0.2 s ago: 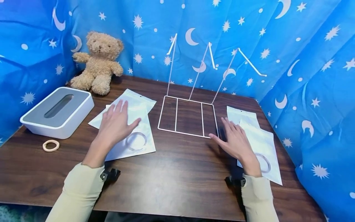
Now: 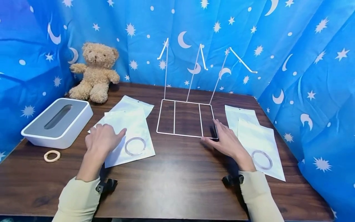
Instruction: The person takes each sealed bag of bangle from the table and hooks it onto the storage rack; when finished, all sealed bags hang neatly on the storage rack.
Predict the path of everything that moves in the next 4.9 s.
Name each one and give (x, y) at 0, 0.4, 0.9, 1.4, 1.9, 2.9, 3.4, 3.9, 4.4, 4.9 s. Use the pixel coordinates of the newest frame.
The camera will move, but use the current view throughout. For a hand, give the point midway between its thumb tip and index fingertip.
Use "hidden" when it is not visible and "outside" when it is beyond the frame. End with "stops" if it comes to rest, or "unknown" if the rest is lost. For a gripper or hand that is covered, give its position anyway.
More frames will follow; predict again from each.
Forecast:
white sealed bag with brown bangle: (129, 136) (126, 134) (126, 127) (151, 111) (155, 101) (159, 94) (163, 77) (163, 73) (162, 70) (166, 66)
left hand: (121, 133) (114, 129) (120, 116) (137, 103) (139, 90) (144, 83) (152, 68) (153, 64) (156, 67) (128, 96)

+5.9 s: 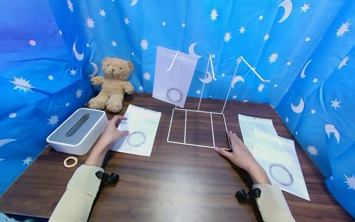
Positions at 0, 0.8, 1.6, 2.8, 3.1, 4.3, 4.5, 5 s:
white sealed bag with brown bangle: (137, 129) (140, 123) (176, 121) (199, 106) (199, 106) (201, 83) (203, 84) (203, 81)
left hand: (130, 125) (135, 115) (166, 113) (185, 99) (186, 99) (193, 79) (193, 81) (181, 101)

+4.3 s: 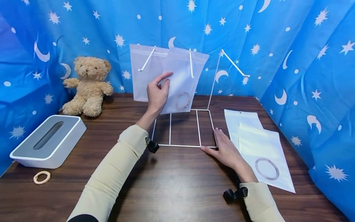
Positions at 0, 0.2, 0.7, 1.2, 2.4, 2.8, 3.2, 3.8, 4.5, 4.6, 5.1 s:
white sealed bag with brown bangle: (265, 155) (265, 155) (265, 155) (265, 155) (265, 155) (265, 155) (258, 155) (257, 157) (250, 147) (250, 143) (251, 127)
left hand: (172, 77) (173, 79) (162, 100) (156, 133) (158, 134) unknown

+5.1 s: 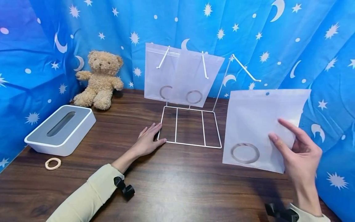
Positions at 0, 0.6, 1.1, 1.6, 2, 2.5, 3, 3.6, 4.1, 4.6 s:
white sealed bag with brown bangle: (261, 129) (255, 119) (250, 117) (233, 101) (226, 89) (222, 87) (222, 86) (216, 82) stops
white sealed bag with yellow bangle: (244, 126) (244, 126) (244, 126) (244, 126) (244, 126) (244, 126) (244, 126) (244, 126) (250, 136) (250, 137)
right hand: (279, 129) (273, 118) (269, 113) (254, 97) (247, 85) (244, 85) (246, 92) (268, 116) (265, 134) (261, 135)

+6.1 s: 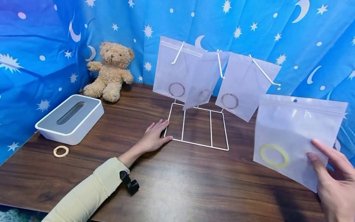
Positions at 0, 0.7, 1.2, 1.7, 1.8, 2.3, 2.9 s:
white sealed bag with yellow bangle: (295, 139) (229, 115) (227, 112) (224, 110) (223, 108) (218, 89) (212, 85)
right hand: (315, 148) (253, 125) (248, 119) (245, 115) (244, 112) (232, 97) (226, 96)

